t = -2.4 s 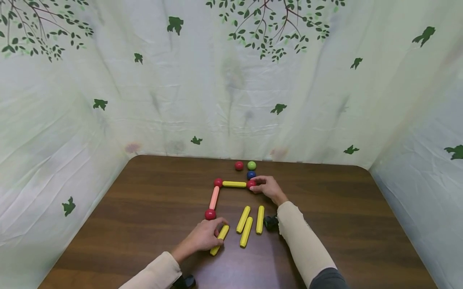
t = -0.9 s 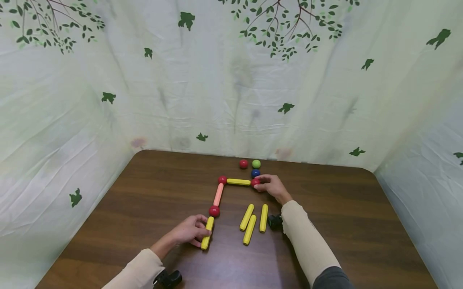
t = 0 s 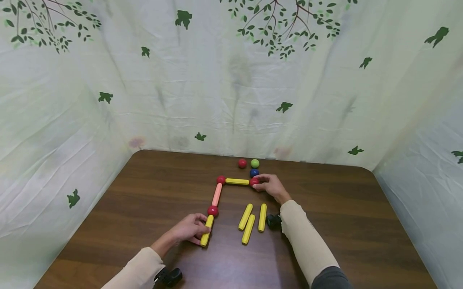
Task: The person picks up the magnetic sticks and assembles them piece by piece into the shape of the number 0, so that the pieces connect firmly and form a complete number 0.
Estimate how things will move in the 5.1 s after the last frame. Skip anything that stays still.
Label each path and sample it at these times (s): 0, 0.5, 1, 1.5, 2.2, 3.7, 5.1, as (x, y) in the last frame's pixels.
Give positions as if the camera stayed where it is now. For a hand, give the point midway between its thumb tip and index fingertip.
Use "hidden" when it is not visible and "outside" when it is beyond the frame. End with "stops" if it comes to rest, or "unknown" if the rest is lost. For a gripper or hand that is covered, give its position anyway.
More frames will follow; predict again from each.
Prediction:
red magnetic ball: (242, 163) (242, 163) (242, 163) (242, 163) (243, 162) (220, 189) (199, 250)
left hand: (203, 226) (199, 218) (209, 180) (236, 159) (240, 163) (222, 195) (197, 252)

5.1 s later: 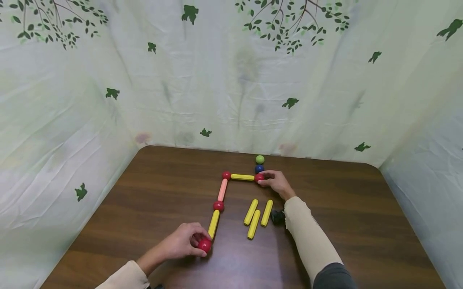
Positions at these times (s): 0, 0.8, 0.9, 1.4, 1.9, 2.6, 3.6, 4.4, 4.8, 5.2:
left hand: (203, 247) (205, 246) (206, 246) (208, 245) (209, 244) (209, 215) stops
right hand: (252, 177) (252, 178) (252, 178) (252, 178) (252, 178) (252, 177) (252, 177) (252, 178) (260, 182) (261, 210)

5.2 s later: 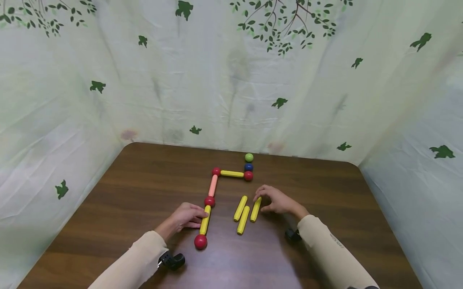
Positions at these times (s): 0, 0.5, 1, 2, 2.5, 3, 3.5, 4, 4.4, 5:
yellow magnetic stick: (256, 209) (259, 214) (258, 231) (224, 245) stops
right hand: (251, 206) (254, 213) (255, 232) (222, 247) (221, 247) (223, 246) (232, 221) (246, 174) (242, 164) (240, 164)

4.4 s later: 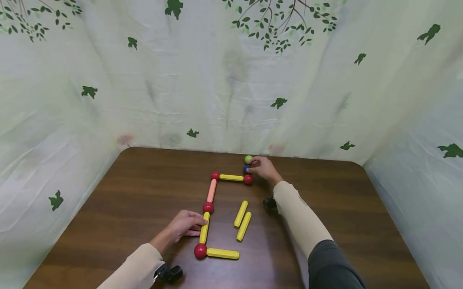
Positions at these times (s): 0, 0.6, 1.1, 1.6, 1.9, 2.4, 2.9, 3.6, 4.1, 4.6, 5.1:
blue magnetic ball: (247, 169) (248, 168) (252, 166) (266, 173) (270, 192) (267, 219) (258, 242) (249, 254) stops
right hand: (241, 167) (239, 167) (244, 165) (258, 168) (261, 189) (258, 217) (247, 241) (236, 252) (234, 257) (238, 258) (239, 257)

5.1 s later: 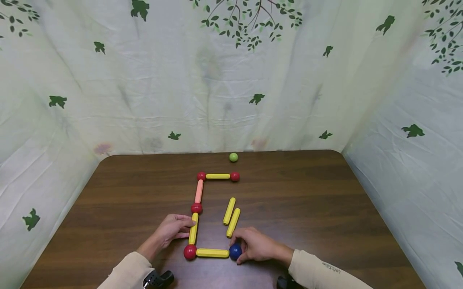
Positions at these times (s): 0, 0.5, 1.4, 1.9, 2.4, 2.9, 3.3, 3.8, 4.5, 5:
right hand: (228, 255) (229, 260) (225, 258) (224, 260) (222, 260) (218, 258) (218, 254) (214, 252) (222, 250) (225, 251)

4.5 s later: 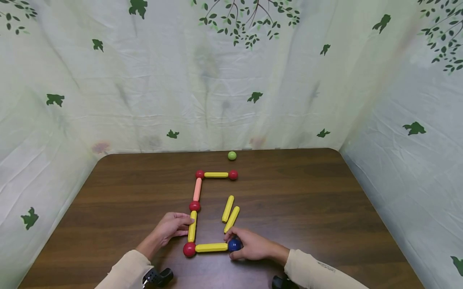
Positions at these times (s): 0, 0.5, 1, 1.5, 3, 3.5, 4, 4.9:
yellow magnetic stick: (231, 219) (231, 219) (231, 219) (231, 219) (231, 219) (231, 220) (231, 220) (242, 216)
left hand: (187, 220) (187, 219) (186, 219) (186, 219) (185, 221) (210, 243) (214, 251) (215, 250)
right hand: (220, 248) (223, 249) (223, 250) (223, 249) (228, 217) (225, 219) (226, 221) (231, 209)

